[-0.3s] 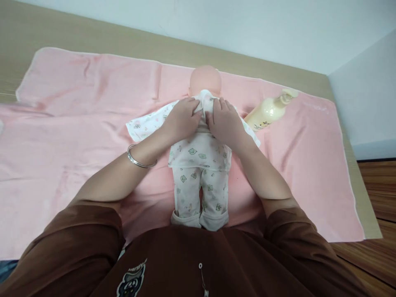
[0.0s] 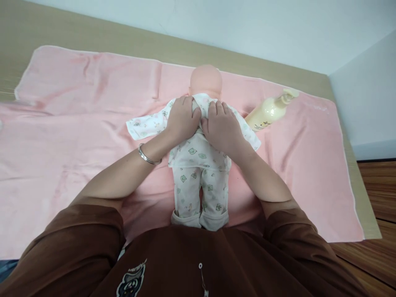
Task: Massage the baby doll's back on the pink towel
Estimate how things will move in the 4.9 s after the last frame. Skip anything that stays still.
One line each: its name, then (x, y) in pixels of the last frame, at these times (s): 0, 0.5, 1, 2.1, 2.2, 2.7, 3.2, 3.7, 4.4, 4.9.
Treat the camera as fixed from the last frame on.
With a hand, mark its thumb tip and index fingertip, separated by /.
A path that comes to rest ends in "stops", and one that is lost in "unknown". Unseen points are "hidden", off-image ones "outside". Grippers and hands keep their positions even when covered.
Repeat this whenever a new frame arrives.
left hand: (195, 108)/(197, 106) (198, 106)/(195, 103) (196, 108)/(194, 103) (196, 106)/(192, 104) (196, 106)/(193, 105) (197, 113)/(199, 114) (199, 109)/(197, 107) (196, 108)/(197, 110) (198, 113)/(202, 111) (200, 115)/(199, 104)
right hand: (203, 119)/(211, 102) (206, 108)/(214, 107) (205, 108)/(214, 107) (206, 108)/(215, 107) (206, 108)/(216, 107) (206, 108)/(216, 107) (209, 113)/(210, 107) (203, 122)/(208, 105) (207, 115)/(213, 98) (207, 116)/(210, 100)

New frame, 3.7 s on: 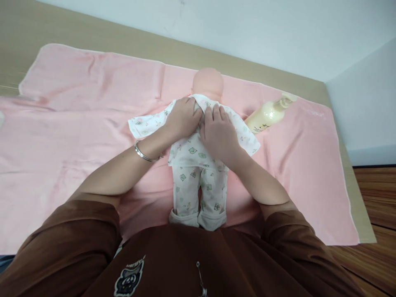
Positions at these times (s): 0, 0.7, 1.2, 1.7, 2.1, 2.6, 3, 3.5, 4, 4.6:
left hand: (197, 109)/(198, 111) (199, 114)/(203, 112) (201, 116)/(200, 105) (196, 109)/(196, 108) (201, 110)/(199, 105) (203, 109)/(195, 107) (204, 109)/(195, 107) (198, 107)/(196, 101) stops
right hand: (204, 123)/(209, 107) (208, 116)/(214, 100) (208, 117)/(211, 102) (204, 122)/(212, 105) (209, 111)/(215, 106) (207, 112)/(215, 108) (208, 111)/(215, 109) (209, 116)/(206, 99) (204, 120)/(203, 102) (205, 120)/(197, 104)

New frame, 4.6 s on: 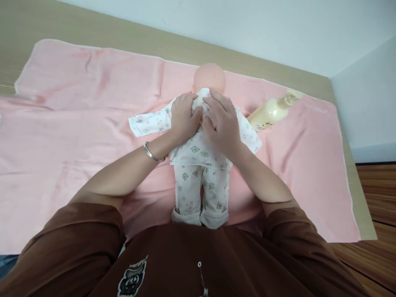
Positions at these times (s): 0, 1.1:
left hand: (202, 102)/(199, 100) (268, 73)/(282, 77)
right hand: (207, 118)/(198, 102) (312, 65)/(312, 39)

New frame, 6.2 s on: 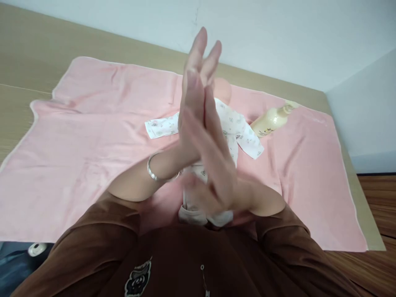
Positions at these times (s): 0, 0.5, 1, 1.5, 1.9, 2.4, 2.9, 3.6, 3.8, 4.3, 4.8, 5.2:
baby doll in white patterned pajamas: (223, 147) (210, 149) stops
left hand: (189, 68)/(233, 25) (209, 114)/(214, 108) (205, 113)/(209, 108) (204, 112)/(208, 108) (207, 111)/(208, 107) (208, 117)/(210, 123) (210, 114)/(209, 112) (209, 111)/(208, 118) (208, 112)/(207, 116) (211, 112)/(205, 111) (211, 111)/(204, 111) (209, 115)/(212, 115)
right hand: (165, 165)/(159, 112) (219, 117)/(219, 103) (215, 118)/(220, 102) (215, 117)/(219, 103) (211, 124)/(212, 112) (218, 117)/(222, 112) (220, 115)/(219, 116) (217, 120)/(218, 116) (218, 118)/(218, 117) (217, 114)/(222, 116) stops

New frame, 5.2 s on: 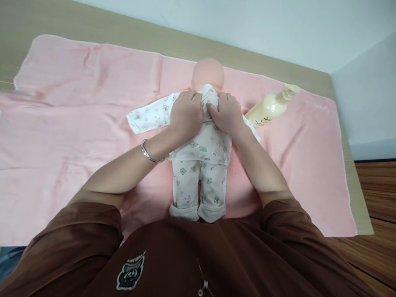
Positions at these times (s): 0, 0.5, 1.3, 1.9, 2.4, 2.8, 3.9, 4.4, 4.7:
left hand: (199, 105)/(203, 104) (201, 100)/(198, 97) (201, 105)/(202, 99) (198, 99)/(198, 101) (201, 102)/(196, 101) (203, 100)/(196, 100) (200, 103)/(198, 101) (198, 103)/(202, 108) (201, 103)/(198, 101)
right hand: (209, 103)/(216, 102) (207, 113)/(209, 101) (208, 110)/(212, 99) (205, 108)/(213, 100) (208, 103)/(215, 104) (207, 102)/(215, 104) (209, 112)/(210, 99) (205, 115)/(211, 98) (209, 109)/(207, 106)

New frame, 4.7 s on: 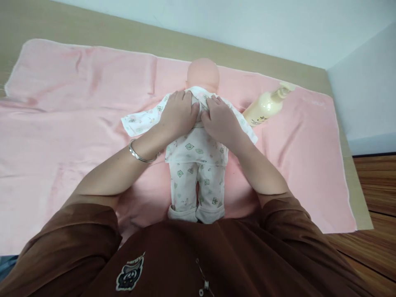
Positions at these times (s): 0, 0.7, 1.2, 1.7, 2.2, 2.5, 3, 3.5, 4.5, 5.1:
left hand: (196, 104)/(193, 102) (195, 100)/(194, 104) (196, 102)/(192, 101) (197, 98)/(190, 100) (195, 106)/(197, 113) (192, 96)/(192, 104) (197, 105)/(199, 110) (197, 105)/(193, 105) (196, 101)/(191, 100) (200, 98)/(191, 98)
right hand: (205, 110)/(203, 107) (203, 112)/(207, 105) (203, 101)/(212, 104) (202, 99)/(211, 103) (204, 102)/(213, 105) (201, 115)/(207, 106) (204, 102)/(213, 105) (205, 102)/(210, 108) (205, 102)/(211, 106) (202, 101)/(211, 104)

